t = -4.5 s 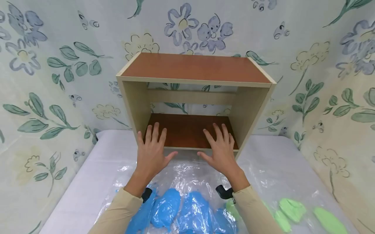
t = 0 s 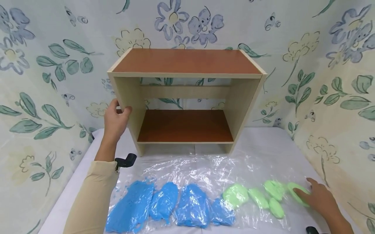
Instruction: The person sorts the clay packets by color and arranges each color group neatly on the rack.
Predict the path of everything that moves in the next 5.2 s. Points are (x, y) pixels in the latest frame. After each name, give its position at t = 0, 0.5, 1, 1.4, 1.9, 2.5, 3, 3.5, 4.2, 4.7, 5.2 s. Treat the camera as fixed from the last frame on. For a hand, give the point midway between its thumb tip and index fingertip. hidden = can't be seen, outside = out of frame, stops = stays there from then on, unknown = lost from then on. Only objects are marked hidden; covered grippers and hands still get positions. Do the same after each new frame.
oval green clay packet: (299, 194) (301, 194) (303, 194) (301, 185) (291, 179) (256, 174) (207, 157) (164, 126) (148, 63) (146, 65) (136, 63)
left hand: (129, 102) (129, 101) (129, 101) (129, 100) (129, 101) (129, 102) (134, 112) unknown

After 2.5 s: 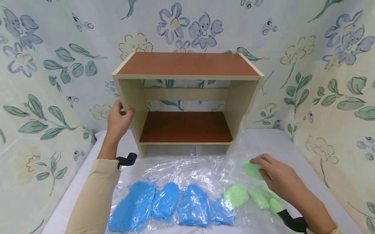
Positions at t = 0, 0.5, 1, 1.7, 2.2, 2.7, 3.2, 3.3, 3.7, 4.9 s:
oval green clay packet: (255, 170) (208, 154) (166, 125) (151, 66) (149, 68) (139, 67) (134, 67) (130, 69) stops
left hand: (132, 103) (137, 113) unknown
right hand: (259, 169) (215, 153) (174, 117) (164, 54) (166, 74) (152, 75) (147, 73) (146, 74) (144, 74) (150, 80)

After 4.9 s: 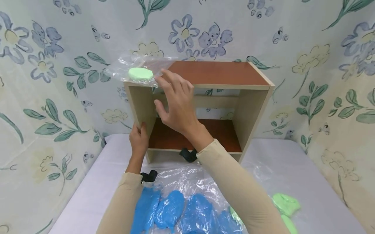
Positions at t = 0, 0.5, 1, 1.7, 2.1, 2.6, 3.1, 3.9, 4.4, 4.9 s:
right hand: (159, 87) (196, 112) (218, 135) (263, 166) (290, 185) (301, 197) (296, 198) (295, 199) (294, 193) (290, 190)

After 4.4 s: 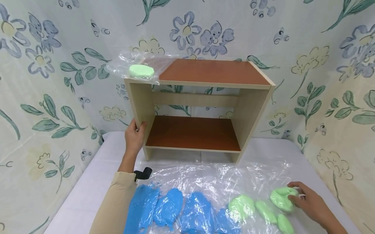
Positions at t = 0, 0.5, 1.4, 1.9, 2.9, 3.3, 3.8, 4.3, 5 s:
dented green clay packet: (284, 198) (283, 195) (253, 177) (236, 170) (205, 139) (194, 118) (179, 83) (173, 70) (169, 73)
right hand: (291, 191) (287, 188) (254, 174) (237, 166) (207, 133) (196, 108) (191, 71) (189, 63) (179, 77)

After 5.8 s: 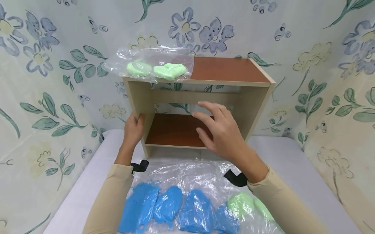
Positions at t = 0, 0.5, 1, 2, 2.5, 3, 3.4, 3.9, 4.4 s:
small green clay packet: (282, 224) (282, 224) (282, 224) (282, 211) (265, 186) (234, 177) (214, 172) (203, 161) (204, 153)
right hand: (199, 120) (241, 156) (281, 209) (280, 203) (262, 184) (233, 176) (216, 171) (203, 162) (199, 150)

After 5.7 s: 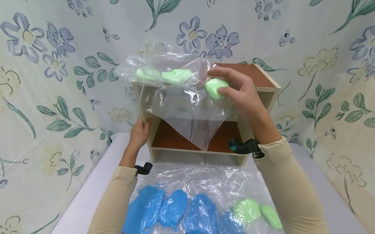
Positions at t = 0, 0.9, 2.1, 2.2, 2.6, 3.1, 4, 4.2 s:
small green clay packet: (217, 88) (236, 63) (219, 79) (214, 79) (204, 76) stops
right hand: (217, 80) (242, 52) (221, 77) (215, 80) (207, 77) (206, 77) (257, 119) (272, 137)

